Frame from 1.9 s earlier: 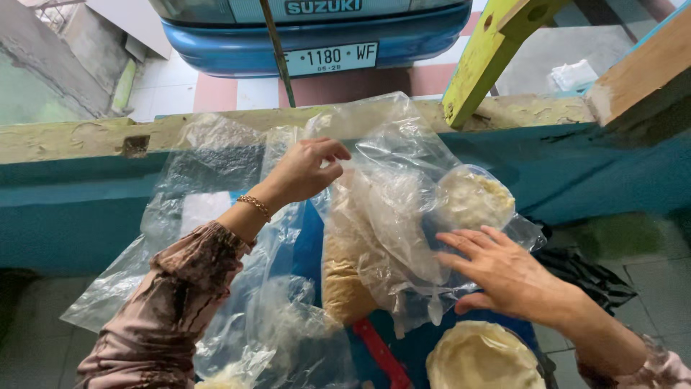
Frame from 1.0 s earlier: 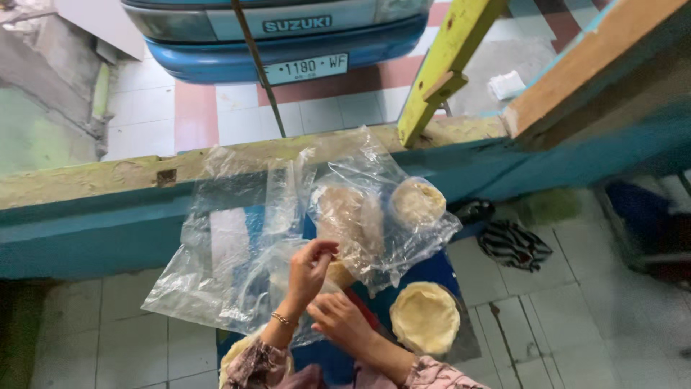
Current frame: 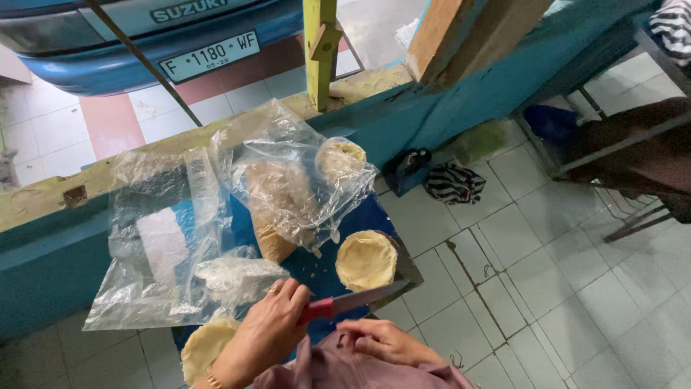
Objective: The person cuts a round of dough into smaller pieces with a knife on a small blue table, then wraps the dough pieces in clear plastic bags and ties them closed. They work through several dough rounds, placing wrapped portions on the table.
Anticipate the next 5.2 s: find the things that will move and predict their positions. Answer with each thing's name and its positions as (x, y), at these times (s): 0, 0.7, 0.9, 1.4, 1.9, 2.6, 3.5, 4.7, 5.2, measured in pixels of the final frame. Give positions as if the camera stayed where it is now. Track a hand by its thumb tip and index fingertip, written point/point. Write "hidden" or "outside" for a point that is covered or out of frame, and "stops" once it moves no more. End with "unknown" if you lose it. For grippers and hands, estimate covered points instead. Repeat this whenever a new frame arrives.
red-handled knife: (343, 304) (409, 245) (397, 232) (416, 258) (401, 275) (386, 290) (374, 273) (366, 263) (364, 242)
pale dough round: (366, 260) (369, 265) (370, 272) (376, 270) (371, 272) (373, 271) (369, 271) (369, 269) (366, 246)
left hand: (307, 320)/(302, 305) (368, 265)/(356, 253) (362, 270)/(345, 268) (365, 259)/(358, 251) (370, 252)/(354, 250) (363, 275)/(361, 254) (353, 280)/(377, 258) (359, 263)/(344, 236) (359, 247)/(335, 236)
right hand: (357, 342)/(345, 335) (395, 234)/(387, 237) (383, 231)/(382, 234) (386, 259)/(396, 263) (399, 283)/(402, 284) (391, 308)/(394, 299) (380, 288)/(382, 276) (370, 279)/(374, 262) (363, 253)/(371, 244)

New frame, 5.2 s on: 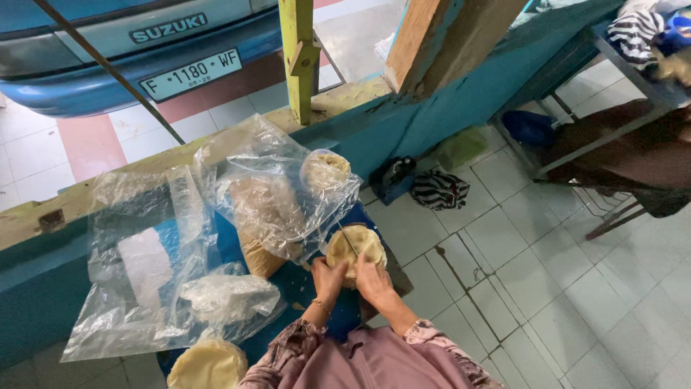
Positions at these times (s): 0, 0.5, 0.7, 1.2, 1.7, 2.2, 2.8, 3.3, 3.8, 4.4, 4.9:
red-handled knife: (353, 250) (364, 266) (363, 265) (371, 273) (371, 278) (378, 289) (393, 307) (368, 268) (356, 253) (363, 266) (360, 256)
left hand: (348, 255)/(323, 246) (352, 265)/(366, 238) (353, 270)/(366, 239) (358, 256)/(368, 236) (361, 284)/(376, 249) (358, 286)/(373, 248) (362, 281)/(376, 244) (348, 245)/(328, 228) (347, 247)/(329, 232) (366, 246)/(372, 232) (362, 240)/(366, 223)
right hand: (352, 261)/(359, 251) (366, 276)/(368, 265) (370, 279)/(373, 264) (369, 281)/(375, 271) (370, 291)/(378, 285) (384, 306)/(389, 298) (402, 333)/(411, 327) (374, 289)/(384, 286) (361, 269)/(365, 258) (369, 277)/(370, 258) (363, 270)/(362, 253)

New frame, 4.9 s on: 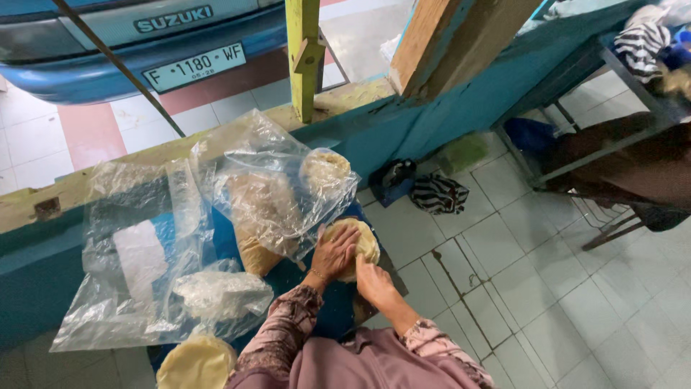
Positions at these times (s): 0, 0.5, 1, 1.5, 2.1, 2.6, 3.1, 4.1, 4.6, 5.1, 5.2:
red-handled knife: (357, 256) (372, 283) (394, 288) (354, 256) (361, 268) (378, 288) (381, 275) (380, 289) (388, 279) (352, 255) (350, 255)
left hand: (360, 240)/(365, 224) (357, 245)/(362, 228) (349, 240)/(342, 217) (337, 236)/(317, 226) (344, 246)/(334, 222) (344, 244)/(333, 221) (344, 242)/(332, 221) (346, 241)/(331, 221) (349, 241)/(328, 230) (332, 239)/(323, 233) (332, 240)/(322, 235)
right hand: (360, 271)/(359, 253) (385, 304)/(389, 300) (406, 310)/(413, 302) (358, 275)/(366, 267) (366, 285)/(374, 280) (388, 315)/(397, 309) (384, 290)/(394, 286) (393, 319)/(401, 311) (394, 301)/(401, 296) (359, 271)/(366, 264) (356, 269)/(363, 262)

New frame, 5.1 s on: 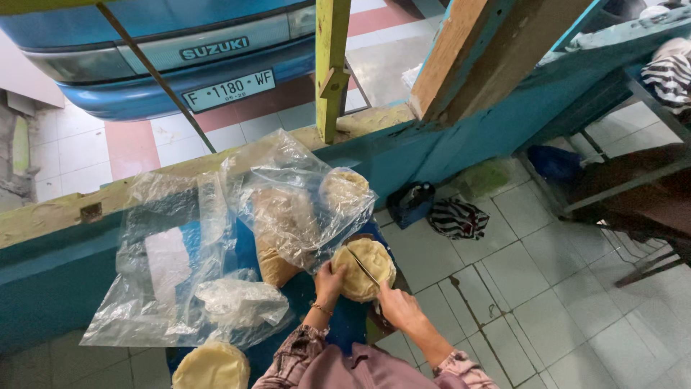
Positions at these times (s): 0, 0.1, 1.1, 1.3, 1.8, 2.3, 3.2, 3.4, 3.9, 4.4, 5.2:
red-handled knife: (368, 274) (367, 274) (364, 273) (368, 278) (368, 281) (383, 289) (391, 301) (394, 295) (382, 251) (388, 243) (365, 275)
left hand: (349, 257)/(340, 251) (350, 258)/(340, 252) (345, 263)/(345, 251) (345, 260)/(343, 250) (346, 269)/(347, 260) (330, 300)/(330, 283) (368, 264)/(360, 233) (369, 265)/(377, 234) (371, 259)/(362, 248) (357, 258)/(349, 259) (355, 268)/(347, 267)
right hand: (375, 291)/(382, 285) (372, 289)/(379, 282) (372, 286)/(377, 280) (380, 295)/(384, 288) (378, 296)/(384, 290) (396, 314)/(405, 308) (390, 316)/(393, 322) (388, 306)/(391, 316) (372, 261)/(383, 258) (381, 254)/(389, 246) (369, 293)/(377, 290)

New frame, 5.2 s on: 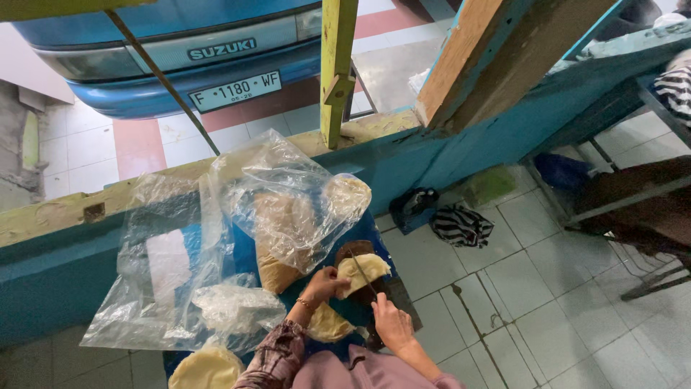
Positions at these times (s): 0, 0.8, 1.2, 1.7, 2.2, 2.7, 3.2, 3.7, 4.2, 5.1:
red-handled knife: (367, 282) (366, 278) (364, 277) (365, 281) (366, 280) (364, 278) (368, 286) (382, 312) (399, 261) (364, 269)
pale dough round: (362, 271) (361, 272) (363, 273) (360, 276) (361, 273) (360, 271) (358, 267) (357, 270) (358, 270) (335, 306)
left hand: (357, 275)/(348, 273) (352, 278)/(338, 272) (350, 269)/(355, 262) (354, 263)/(366, 259) (353, 283)/(371, 266) (359, 280)/(377, 266) (356, 278)/(370, 259) (355, 280)/(373, 267) (354, 272)/(337, 256) (340, 281)/(346, 268)
right hand: (370, 301)/(379, 299) (368, 298)/(378, 297) (369, 297)/(378, 297) (368, 300)/(377, 299) (362, 290)/(371, 286) (364, 290)/(373, 288) (368, 301)/(376, 296) (384, 339)/(393, 329) (390, 269)/(395, 259) (366, 301)/(360, 288)

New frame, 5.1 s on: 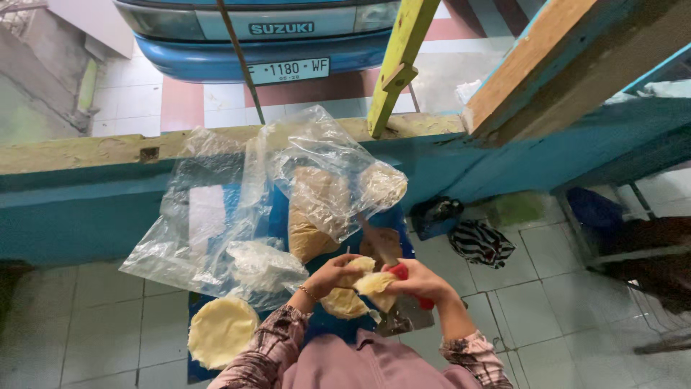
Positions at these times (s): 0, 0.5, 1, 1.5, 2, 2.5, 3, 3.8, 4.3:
red-handled knife: (389, 258) (331, 263) (384, 258) (377, 293) (374, 293) (420, 278) (419, 239) (391, 274) (392, 273)
pale dough round: (370, 279) (318, 296) (309, 325) (312, 311) stops
half-round of pale dough: (343, 304) (343, 304) (343, 304) (342, 294) (346, 300) (387, 270) (385, 257) (390, 257) (392, 255)
left hand: (363, 266)/(370, 255) (332, 274)/(343, 272) (321, 329)/(318, 304) (341, 277)/(328, 263) (352, 295)/(346, 273) (379, 256)/(372, 247) (383, 253)/(371, 249) (376, 257)/(380, 241) (384, 268)/(403, 257)
right hand: (386, 289)/(381, 276) (338, 296)/(333, 289) (379, 276)/(382, 271) (365, 311)/(375, 300) (357, 320)/(370, 292) (408, 282)/(403, 274) (408, 238)/(415, 241) (389, 289)/(400, 291) (387, 282)/(398, 281)

